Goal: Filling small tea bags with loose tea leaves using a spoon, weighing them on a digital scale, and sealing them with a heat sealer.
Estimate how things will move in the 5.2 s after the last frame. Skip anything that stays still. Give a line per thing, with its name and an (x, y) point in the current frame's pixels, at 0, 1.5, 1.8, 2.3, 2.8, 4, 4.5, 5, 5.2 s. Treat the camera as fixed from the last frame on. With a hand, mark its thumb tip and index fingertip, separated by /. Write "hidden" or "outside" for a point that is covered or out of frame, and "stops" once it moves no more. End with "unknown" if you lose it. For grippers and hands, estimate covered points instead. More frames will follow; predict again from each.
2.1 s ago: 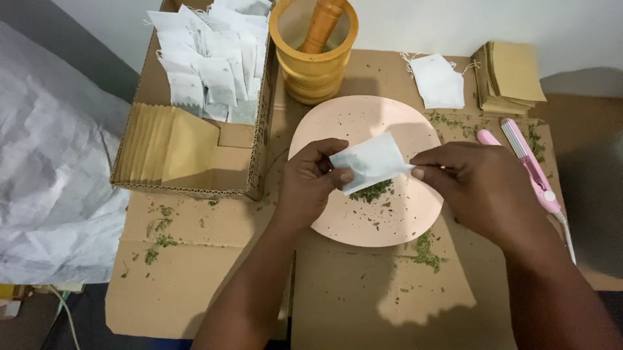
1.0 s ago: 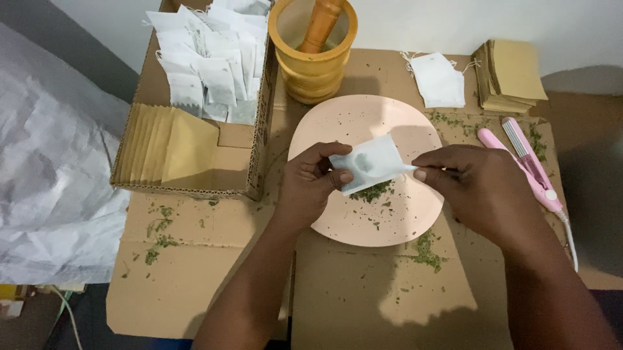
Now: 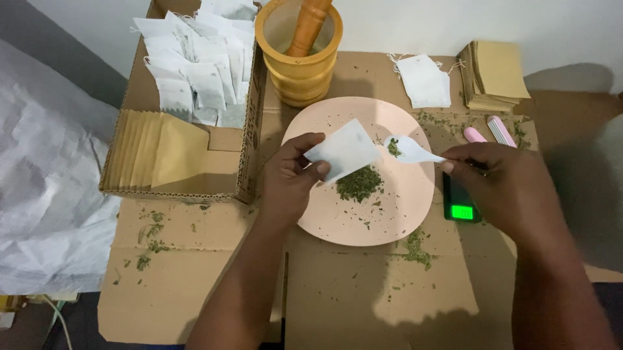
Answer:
white tea bag: (343, 151) (345, 163) (360, 167) (347, 170) stops
white plastic spoon: (430, 157) hidden (398, 174) stops
left hand: (326, 165)/(321, 140) (337, 163)/(338, 160) (340, 167)/(342, 163) (333, 166)/(332, 161) stops
right hand: (448, 166)/(442, 168) (360, 162)/(362, 165) (380, 162)/(375, 165) (478, 181)/(474, 172) (502, 198)/(472, 181) (501, 196)/(472, 185) (475, 206)/(494, 182) (446, 218)/(494, 178) (447, 215)/(496, 176)

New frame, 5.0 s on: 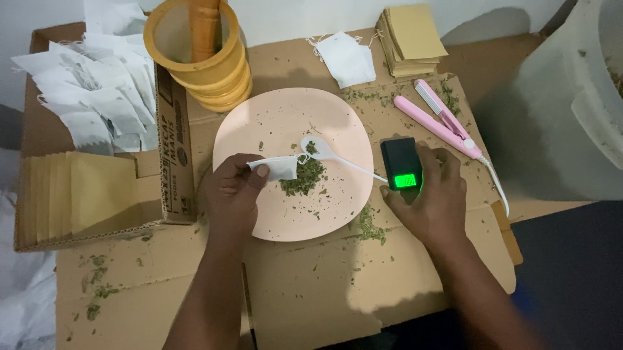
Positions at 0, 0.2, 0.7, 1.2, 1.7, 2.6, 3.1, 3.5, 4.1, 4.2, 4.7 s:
white tea bag: (276, 167) (276, 168) (278, 169) (284, 177) (369, 147) (341, 181) (296, 190) (292, 194) (287, 198) (284, 198) (292, 197)
left hand: (261, 168)/(261, 162) (261, 168)/(261, 163) (263, 169)/(261, 165) (269, 174)/(271, 168) (274, 174)/(274, 160) (305, 194)/(300, 169) (285, 180)/(285, 174) (290, 181)/(292, 178) (291, 179)/(293, 169) (288, 177)/(292, 164) (304, 194)/(296, 162)
right hand: (386, 192)/(420, 143) (387, 188)/(421, 141) (394, 190)/(426, 141) (300, 197)/(317, 148) (379, 168)/(411, 121) (359, 204)/(393, 150) (334, 175)/(331, 149) (313, 187)/(309, 174) (298, 195)/(290, 187) (292, 198)/(289, 184) (288, 201)/(311, 150)

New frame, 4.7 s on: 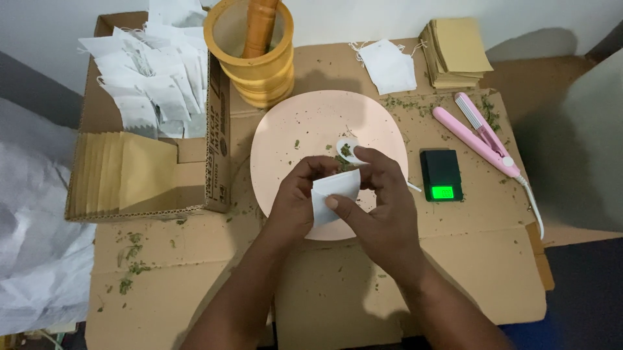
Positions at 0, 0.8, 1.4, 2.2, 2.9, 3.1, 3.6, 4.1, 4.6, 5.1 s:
white tea bag: (335, 196) (465, 159) (449, 159) stops
left hand: (343, 195)/(336, 163) (331, 180)/(337, 174) (332, 181)/(337, 174) (325, 176)/(328, 169) stops
right hand: (331, 200)/(359, 153) (459, 152)/(478, 117) (454, 149)/(468, 123) (508, 142)/(522, 126) (510, 141)/(521, 126) (509, 142)/(521, 126) (508, 141)/(520, 127) (505, 142)/(517, 127) (471, 152)/(478, 134) (465, 153)/(476, 135)

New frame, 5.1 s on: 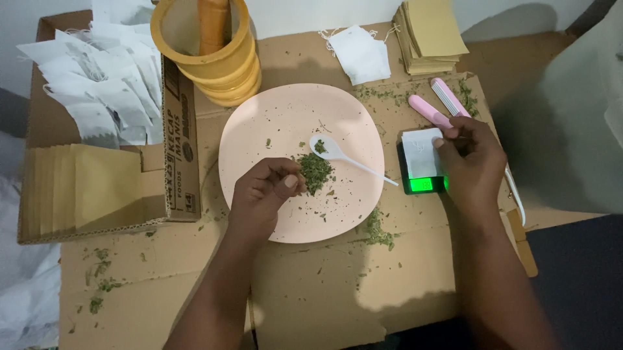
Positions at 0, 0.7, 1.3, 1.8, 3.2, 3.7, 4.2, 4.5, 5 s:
white tea bag: (423, 153) (387, 149) (296, 175) (292, 170) (292, 171) (294, 170) (285, 169) stops
left hand: (293, 179)/(298, 169) (303, 184)/(306, 165) (287, 170)/(287, 164) (281, 168)/(281, 160) (281, 170)/(282, 160) (282, 167)/(283, 161) (273, 166)/(273, 159) (277, 164)/(277, 156) (274, 169)/(275, 159)
right hand: (440, 141)/(451, 122) (413, 146)/(436, 128) (367, 162)/(369, 144) (437, 170)/(420, 155) (440, 167)/(418, 159) (451, 174)/(463, 142) (444, 183)/(450, 147) (442, 186)/(447, 149) (453, 176)/(460, 151)

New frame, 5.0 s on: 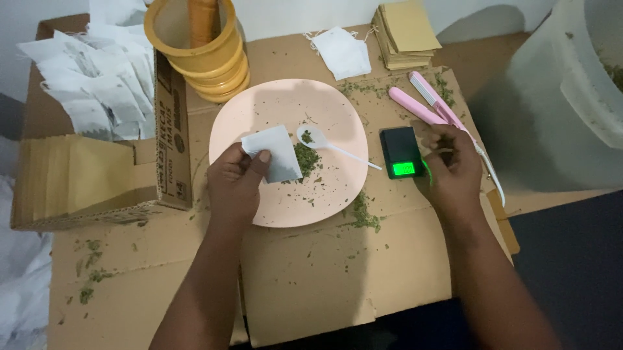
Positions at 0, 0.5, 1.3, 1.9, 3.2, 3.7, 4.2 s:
white tea bag: (274, 154) (304, 152) (397, 129) (408, 131) (402, 141) stops
left hand: (262, 153)/(262, 145) (289, 152)/(288, 146) (272, 153)/(248, 124) (246, 143)/(223, 122) (247, 146)/(229, 123) stops
right hand: (430, 154)/(435, 130) (358, 163)/(361, 140) (410, 143)/(421, 113) (422, 140)/(433, 116) (439, 134)/(441, 117) stops

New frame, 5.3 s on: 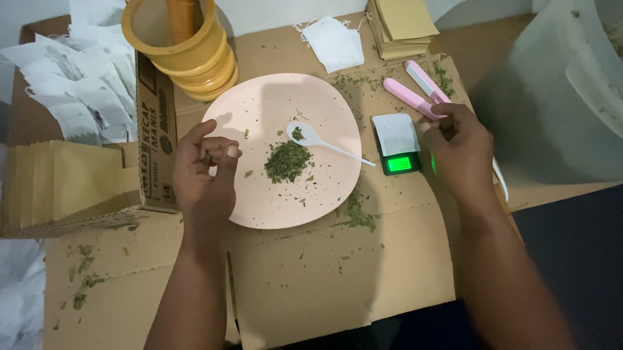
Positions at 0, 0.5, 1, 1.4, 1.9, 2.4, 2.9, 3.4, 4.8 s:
white tea bag: (395, 134) (395, 134) (395, 134) (397, 132) (314, 145) (249, 149) (249, 150) (264, 156) (282, 157)
left hand: (231, 147)/(212, 124) (231, 147)/(213, 126) (231, 147)/(214, 126) (230, 147)/(214, 126) (272, 163)/(263, 131) (244, 152)/(239, 142) (248, 153)/(242, 144) (254, 156)/(252, 152) (268, 175)/(258, 136)
right hand: (432, 127)/(434, 111) (425, 128)/(430, 114) (413, 133)/(418, 120) (416, 133)/(420, 119) (344, 157)/(352, 130) (330, 156)/(338, 138) (334, 151)/(337, 146) (343, 144)/(347, 139) (349, 149)/(341, 148)

